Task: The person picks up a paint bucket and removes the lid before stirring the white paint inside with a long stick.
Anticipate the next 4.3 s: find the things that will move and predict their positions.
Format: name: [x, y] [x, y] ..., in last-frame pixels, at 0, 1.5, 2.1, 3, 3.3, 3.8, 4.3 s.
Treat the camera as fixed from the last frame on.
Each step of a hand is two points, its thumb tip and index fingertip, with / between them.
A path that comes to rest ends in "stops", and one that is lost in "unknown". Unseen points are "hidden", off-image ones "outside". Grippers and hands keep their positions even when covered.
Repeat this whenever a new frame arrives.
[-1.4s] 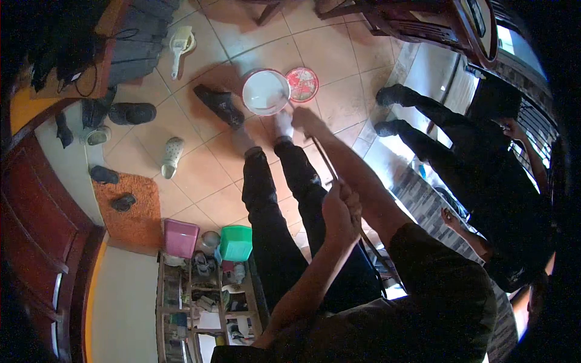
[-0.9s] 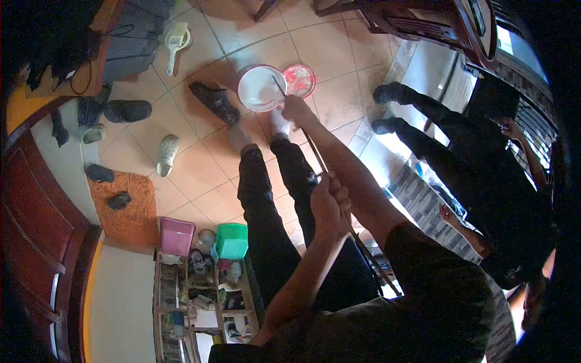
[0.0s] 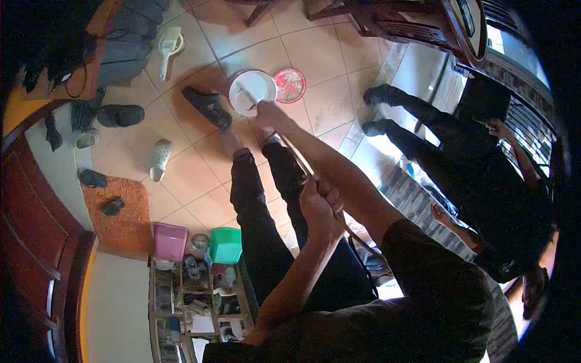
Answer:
long wooden stick: [303, 165] [317, 158] [309, 167] [306, 170] [301, 162] [309, 166] [305, 175]
left hand: [318, 177]/[319, 189] [327, 173]/[332, 182] [326, 177]/[331, 186] [325, 179]/[330, 189] [316, 170]/[320, 180] [324, 177]/[328, 186] [319, 194]/[327, 196]
right hand: [258, 117]/[266, 117] [282, 127]/[281, 121] [264, 128]/[267, 127] [263, 123]/[265, 120] [258, 116]/[261, 114] [266, 121]/[271, 117] [269, 121]/[265, 125]

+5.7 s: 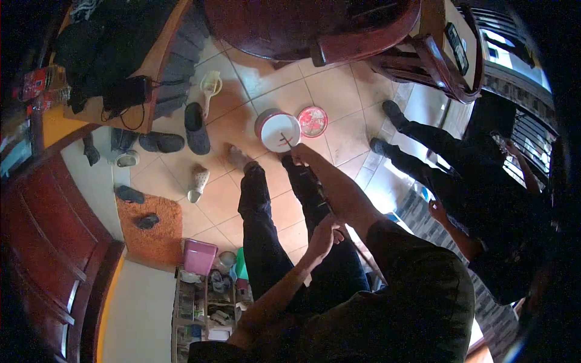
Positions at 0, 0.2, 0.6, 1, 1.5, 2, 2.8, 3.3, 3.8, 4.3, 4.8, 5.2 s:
long wooden stick: [321, 193] [328, 197] [328, 201] [319, 196] [307, 195] [312, 195] [326, 199] [326, 199] [321, 202] [317, 200] stops
left hand: [337, 220]/[342, 223] [348, 215]/[353, 218] [358, 218]/[362, 226] [334, 200]/[341, 203] [330, 207]/[336, 211] [336, 206]/[341, 213] [345, 212]/[349, 218] [343, 217]/[350, 220] [341, 219]/[346, 223] [337, 220]/[346, 222] [340, 220]/[342, 228] [342, 221]/[343, 228]
right hand: [291, 152]/[294, 155] [288, 155]/[291, 157] [289, 154]/[293, 156] [286, 149]/[291, 151] [271, 158]/[277, 159] [280, 151]/[286, 151] [296, 157]/[296, 154] [292, 152]/[294, 155] [291, 164]/[293, 161] [284, 148]/[287, 151] [286, 154]/[290, 156] [283, 152]/[285, 153]

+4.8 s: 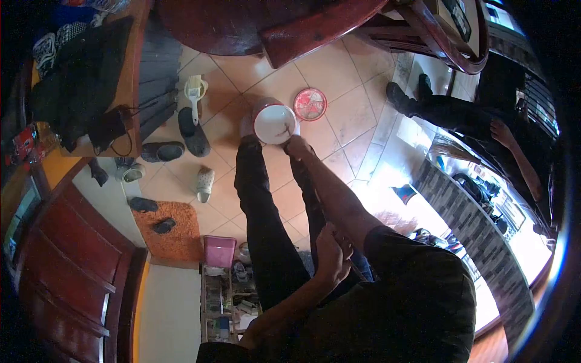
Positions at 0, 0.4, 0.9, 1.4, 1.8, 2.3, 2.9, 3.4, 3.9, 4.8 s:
long wooden stick: [320, 200] [316, 198] [329, 198] [330, 199] [320, 213] [316, 209] [318, 217] [318, 216] [322, 210] [320, 210]
left hand: [333, 224]/[335, 235] [336, 225]/[337, 233] [347, 229]/[348, 236] [347, 229]/[350, 238] [338, 237]/[339, 243] [330, 234]/[333, 239] [329, 241]/[332, 246] [328, 243]/[330, 247] [327, 243]/[331, 248] [322, 242]/[325, 249]
right hand: [284, 146]/[288, 148] [280, 144]/[283, 145] [290, 148]/[294, 149] [280, 147]/[282, 145] [279, 167]/[281, 164] [277, 146]/[280, 144] [282, 165]/[285, 167] [285, 168]/[287, 167] [290, 167]/[286, 163] [287, 159]/[288, 158]

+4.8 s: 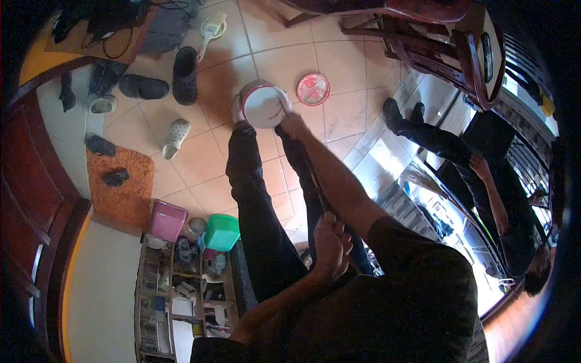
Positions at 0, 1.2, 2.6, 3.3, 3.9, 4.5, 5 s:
long wooden stick: [318, 186] [303, 188] [326, 186] [317, 186] [312, 176] [323, 184] [320, 175]
left hand: [333, 215]/[335, 224] [331, 214]/[337, 221] [347, 209]/[352, 213] [341, 208]/[344, 218] [342, 205]/[343, 215] [344, 212]/[349, 222] [340, 206]/[344, 214]
right hand: [283, 130]/[284, 128] [273, 138]/[274, 135] [284, 130]/[288, 130] [275, 130]/[277, 132] [272, 131]/[274, 130] [287, 132]/[292, 130] [280, 122]/[282, 122]

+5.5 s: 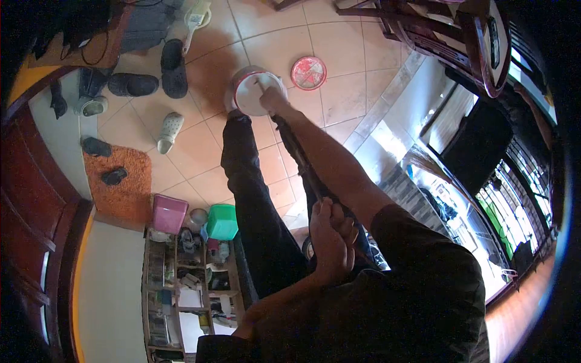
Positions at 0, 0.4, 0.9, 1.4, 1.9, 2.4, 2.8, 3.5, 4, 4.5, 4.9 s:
long wooden stick: [304, 164] [306, 163] [301, 171] [298, 174] [303, 178] [310, 180] [302, 177] [318, 170] [311, 170] [305, 173] [313, 175]
left hand: [330, 203]/[334, 216] [336, 203]/[338, 215] [333, 210]/[335, 220] [335, 214]/[338, 223] [338, 215]/[343, 225] [349, 219]/[350, 228] [338, 219]/[342, 227] [345, 213]/[348, 222] [342, 215]/[345, 222] [345, 216]/[347, 225] [342, 220]/[343, 229]
right hand: [267, 111]/[271, 111] [263, 103]/[267, 104] [262, 111]/[265, 110] [264, 129]/[267, 126] [265, 130]/[268, 129] [268, 129]/[272, 128] [266, 128]/[267, 123] [273, 112]/[278, 113] [269, 111]/[274, 114] [260, 117]/[263, 118] [273, 109]/[275, 111]

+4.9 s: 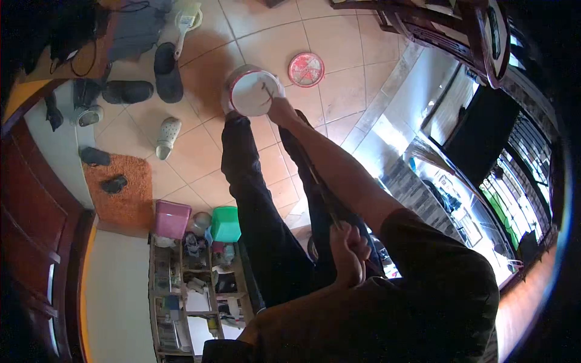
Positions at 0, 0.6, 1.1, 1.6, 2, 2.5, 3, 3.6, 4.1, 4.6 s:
long wooden stick: [316, 176] [321, 184] [326, 183] [329, 177] [320, 181] [323, 182] [310, 178] [324, 179] [328, 179] [319, 180]
left hand: [349, 223]/[350, 233] [358, 225]/[355, 231] [362, 222]/[362, 230] [364, 219]/[364, 229] [357, 220]/[362, 225] [358, 220]/[364, 226] [347, 216]/[353, 233] [353, 219]/[360, 236] [355, 219]/[362, 235] [348, 218]/[357, 229]
right hand: [271, 109]/[274, 111] [270, 123]/[273, 123] [274, 126]/[278, 124] [275, 119]/[280, 118] [270, 125]/[273, 123] [270, 119]/[274, 118] [262, 125]/[266, 125] [274, 121]/[277, 121] [277, 111]/[284, 111] [272, 122]/[274, 121]

